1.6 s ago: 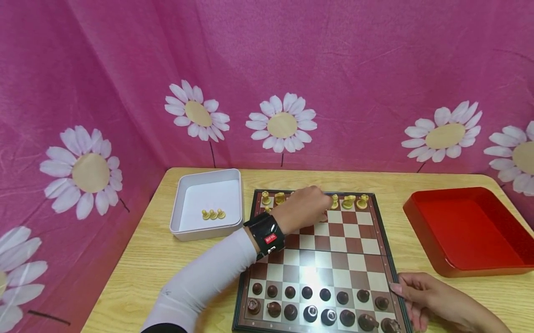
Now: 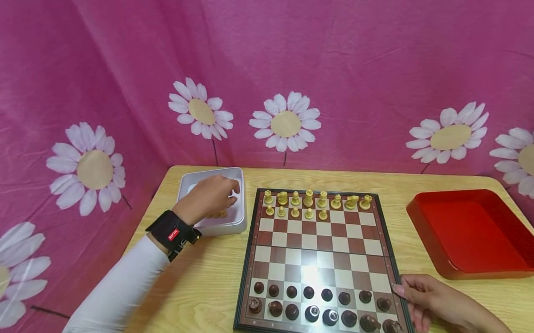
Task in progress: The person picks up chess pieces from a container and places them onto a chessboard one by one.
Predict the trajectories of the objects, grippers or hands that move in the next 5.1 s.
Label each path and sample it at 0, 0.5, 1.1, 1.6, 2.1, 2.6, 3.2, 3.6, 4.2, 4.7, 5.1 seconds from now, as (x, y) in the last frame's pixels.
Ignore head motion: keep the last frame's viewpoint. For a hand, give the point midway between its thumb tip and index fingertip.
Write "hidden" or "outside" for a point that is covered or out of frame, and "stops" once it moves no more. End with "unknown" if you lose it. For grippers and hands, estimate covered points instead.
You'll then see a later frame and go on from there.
cream chess pawn: (224, 213) (224, 213) (224, 212) (224, 204) (234, 192) (268, 190) (316, 197) (337, 203) (339, 214) stops
left hand: (242, 195) (230, 209) (229, 210) (229, 201) (241, 188) (272, 185) (316, 192) (335, 198) (334, 201) (337, 205) (337, 207)

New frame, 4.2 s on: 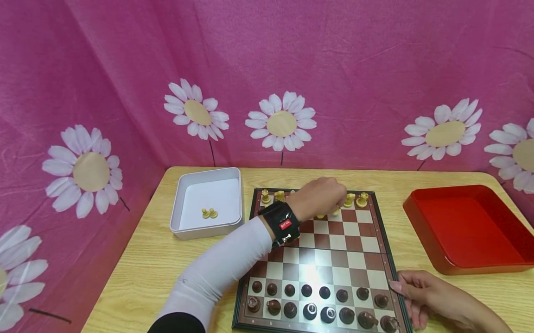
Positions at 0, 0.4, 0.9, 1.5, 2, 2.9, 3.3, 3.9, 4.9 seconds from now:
cream chess pawn: (213, 213) (213, 213) (213, 213) (213, 213) (213, 213) (213, 213) (213, 213) (213, 212) (233, 189)
left hand: (331, 199) (333, 204) (334, 205) (331, 196) (275, 178) (223, 202) (219, 209) (218, 211) (241, 188)

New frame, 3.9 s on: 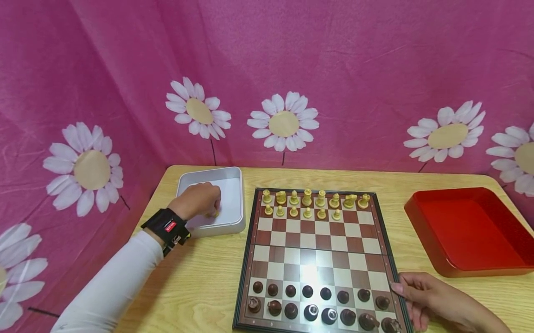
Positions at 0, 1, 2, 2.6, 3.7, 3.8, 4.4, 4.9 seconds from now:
cream chess pawn: (214, 212) (235, 189) (319, 191) (359, 199) (353, 219) stops
left hand: (219, 210) (242, 188) (316, 187) (351, 199) (357, 207) (356, 207) (357, 205) (322, 181)

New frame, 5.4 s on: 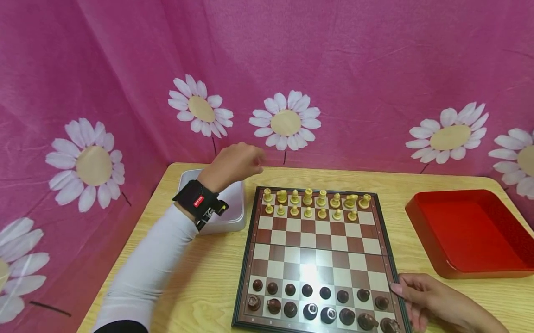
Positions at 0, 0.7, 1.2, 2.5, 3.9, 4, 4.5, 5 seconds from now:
cream chess pawn: (207, 211) (207, 211) (207, 211) (209, 198) (299, 179) (309, 181) (346, 190) (369, 198)
left hand: (268, 167) (224, 190) (215, 205) (217, 194) (299, 176) (309, 177) (349, 186) (364, 196)

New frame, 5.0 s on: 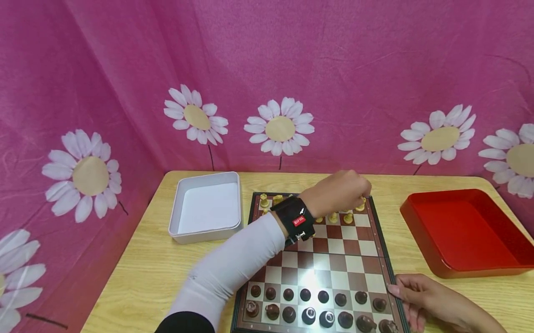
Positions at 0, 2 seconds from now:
left hand: (358, 198) (363, 209)

